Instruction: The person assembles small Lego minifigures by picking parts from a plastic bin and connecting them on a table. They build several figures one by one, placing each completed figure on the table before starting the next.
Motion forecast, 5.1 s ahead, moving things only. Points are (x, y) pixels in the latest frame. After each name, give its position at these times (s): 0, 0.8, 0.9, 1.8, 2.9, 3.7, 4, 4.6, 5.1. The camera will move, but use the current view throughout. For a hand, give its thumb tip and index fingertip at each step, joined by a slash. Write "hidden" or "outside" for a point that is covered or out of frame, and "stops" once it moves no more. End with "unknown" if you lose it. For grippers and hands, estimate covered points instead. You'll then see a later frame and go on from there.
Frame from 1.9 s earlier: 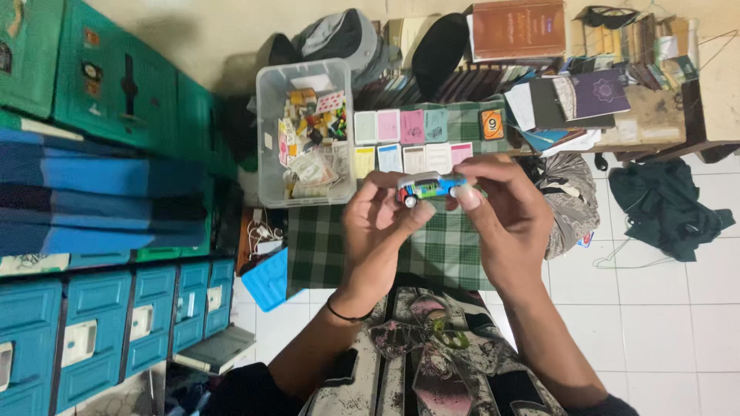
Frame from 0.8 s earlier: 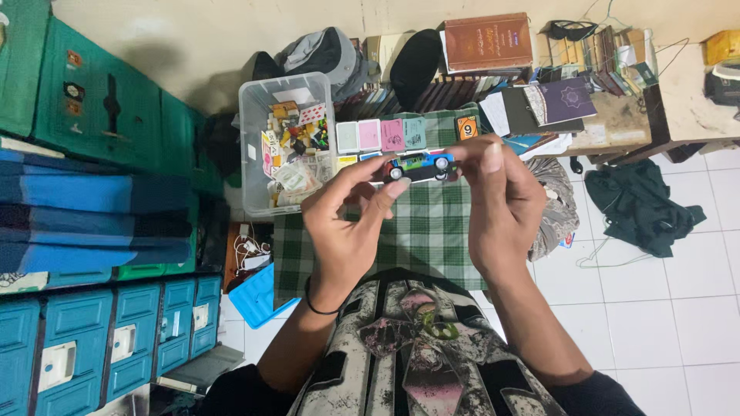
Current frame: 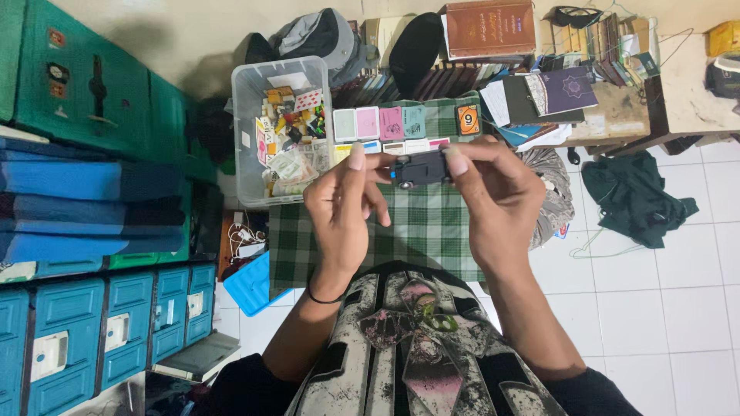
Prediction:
blue toy car: (421, 170) (421, 165) (428, 171) (425, 193) (471, 164) (465, 162) stops
left hand: (357, 157)/(389, 161) (421, 178)/(405, 150) (428, 185)/(418, 156) (413, 190)/(410, 180) (412, 210)/(414, 213) (328, 160)/(325, 158) (321, 140)/(314, 134) (303, 148)/(298, 149) (302, 155)/(285, 150)
right hand: (454, 159)/(448, 153) (432, 180)/(421, 175) (426, 182)/(418, 162) (425, 207)/(437, 190) (464, 169)/(476, 168) (423, 202)/(426, 201) (377, 220)/(379, 221) (385, 209)/(388, 209) (382, 209)/(384, 210)

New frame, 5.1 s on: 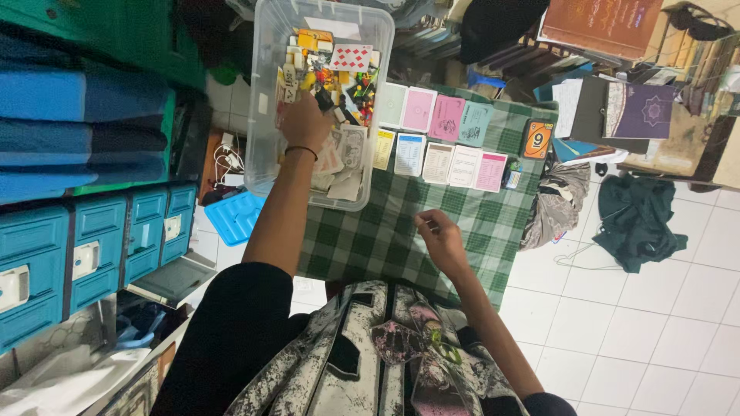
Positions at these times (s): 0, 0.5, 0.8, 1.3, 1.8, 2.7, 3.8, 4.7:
black Lego baseplate: (325, 101) (323, 91) (407, 160) (538, 326) (568, 367) (562, 369) (456, 236) (485, 232)
left hand: (329, 113)/(310, 101) (328, 100)/(319, 92) (389, 168)/(399, 154) (497, 304)/(549, 324) (520, 378)/(533, 350) (524, 370)/(544, 360) (325, 120)/(318, 120) (356, 124)/(354, 112)
right hand: (417, 220)/(418, 219) (422, 222)/(422, 221) (465, 213)/(456, 206) (535, 337)/(561, 307) (559, 379)/(600, 356) (551, 364)/(576, 357) (453, 251)/(461, 225) (481, 245)/(488, 224)

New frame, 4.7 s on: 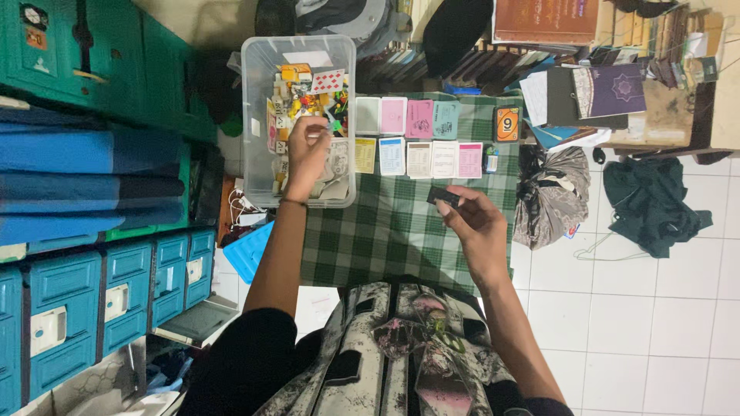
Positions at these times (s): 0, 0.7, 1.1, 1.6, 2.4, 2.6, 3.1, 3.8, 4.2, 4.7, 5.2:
black Lego baseplate: (444, 198) (491, 234) (493, 283) (486, 285) (486, 283) (488, 280) (497, 268) (487, 267) (476, 271) (477, 281) (470, 285)
minifigure with green legs and blue torso: hidden (447, 211) (469, 243) (483, 260) (467, 260) (473, 262) (480, 261) (468, 247) (454, 255) (452, 268) (457, 288)
left hand: (328, 133)/(325, 123) (442, 218)/(446, 182) (463, 247)/(462, 211) (476, 266)/(480, 234) (462, 263)/(470, 234) (464, 267)/(474, 241) (479, 274)/(491, 249) (467, 264)/(458, 257) (461, 263)/(452, 249) (462, 271)/(453, 263) (457, 281)/(448, 277)
right hand: (441, 209)/(447, 192) (488, 253)/(502, 216) (489, 304)/(530, 263) (485, 306)/(526, 273) (483, 302)/(521, 271) (484, 299)/(520, 267) (479, 273)/(495, 250) (504, 268)/(489, 252) (484, 276)/(478, 254) (491, 285)/(486, 263) (494, 287)/(485, 269)

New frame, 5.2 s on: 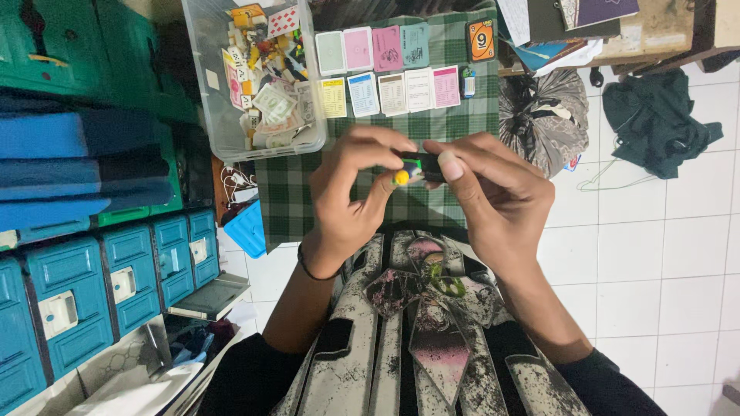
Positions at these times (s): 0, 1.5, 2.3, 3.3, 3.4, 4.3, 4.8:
black Lego baseplate: (421, 165) (443, 182) (446, 183) (434, 163) (431, 163) (443, 164) (428, 161)
minifigure with green legs and blue torso: (408, 171) (427, 206) (429, 209) (424, 170) (421, 165) (442, 142) (421, 138)
left hand: (409, 166)/(393, 156) (429, 238)/(413, 180) (421, 209)/(409, 196) (407, 157)/(403, 168) (405, 152)/(399, 161) (430, 169)/(429, 142) (412, 153)/(416, 141)
right hand: (446, 163)/(435, 147) (434, 213)/(440, 178) (443, 217)/(441, 180) (435, 169)/(425, 147) (427, 180)/(424, 147) (451, 142)/(449, 138) (438, 147)/(426, 131)

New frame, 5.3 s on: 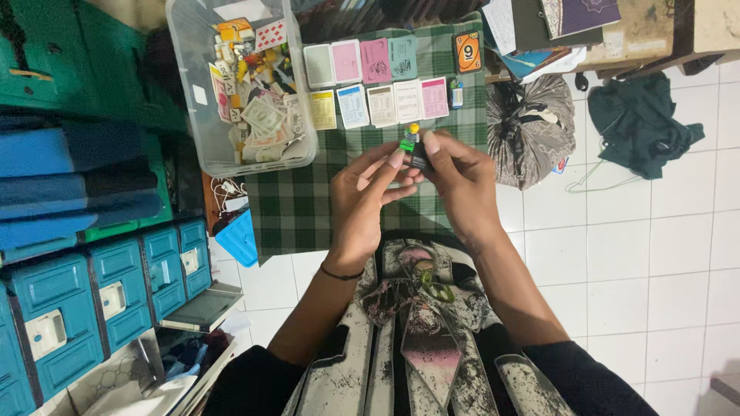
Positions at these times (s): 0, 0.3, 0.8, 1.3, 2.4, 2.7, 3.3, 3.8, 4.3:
black Lego baseplate: (419, 159) (407, 149) (417, 158) (427, 143) (421, 148) (421, 145) (423, 135) stops
minifigure with green legs and blue torso: (410, 138) (393, 142) (408, 153) (422, 138) (414, 142) (416, 142) (417, 134) stops
left hand: (396, 158)/(402, 145) (387, 159)/(389, 147) (407, 162)/(403, 158) (421, 154)/(418, 142) (414, 156)/(410, 131) (410, 152)/(401, 133) (258, 70)/(262, 68) (291, 72)/(282, 67) (281, 68)/(264, 60)
right hand: (432, 140)/(411, 134) (425, 154)/(418, 134) (427, 160)/(430, 146) (436, 145)/(442, 131) (422, 158)/(424, 134) (422, 152)/(429, 131) (426, 159)/(427, 155) (420, 162)/(421, 163) (420, 159)/(420, 157)

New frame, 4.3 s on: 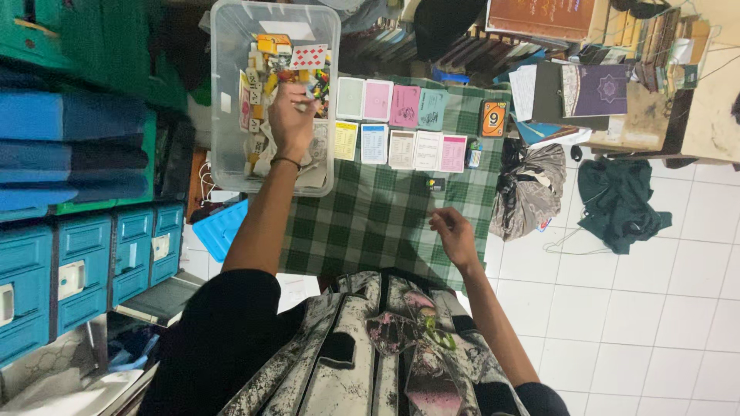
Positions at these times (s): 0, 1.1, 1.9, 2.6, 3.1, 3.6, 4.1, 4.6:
minifigure with green torso and dark legs: (303, 106) (444, 255) (455, 255) (456, 246) (444, 239) (426, 249) (446, 234) (459, 232)
left hand: (317, 102)/(303, 92) (440, 269)/(416, 255) (450, 276)/(422, 250) (447, 267)/(443, 243) (441, 261)/(448, 231) (423, 261)/(428, 239) (425, 213)/(422, 195) (428, 192)/(424, 186)
right hand: (434, 216)/(433, 213) (450, 261)/(448, 250) (458, 260)/(456, 250) (458, 253)/(457, 246) (453, 248)/(448, 243) (428, 251)/(428, 249) (444, 235)/(448, 233) (456, 234)/(458, 235)

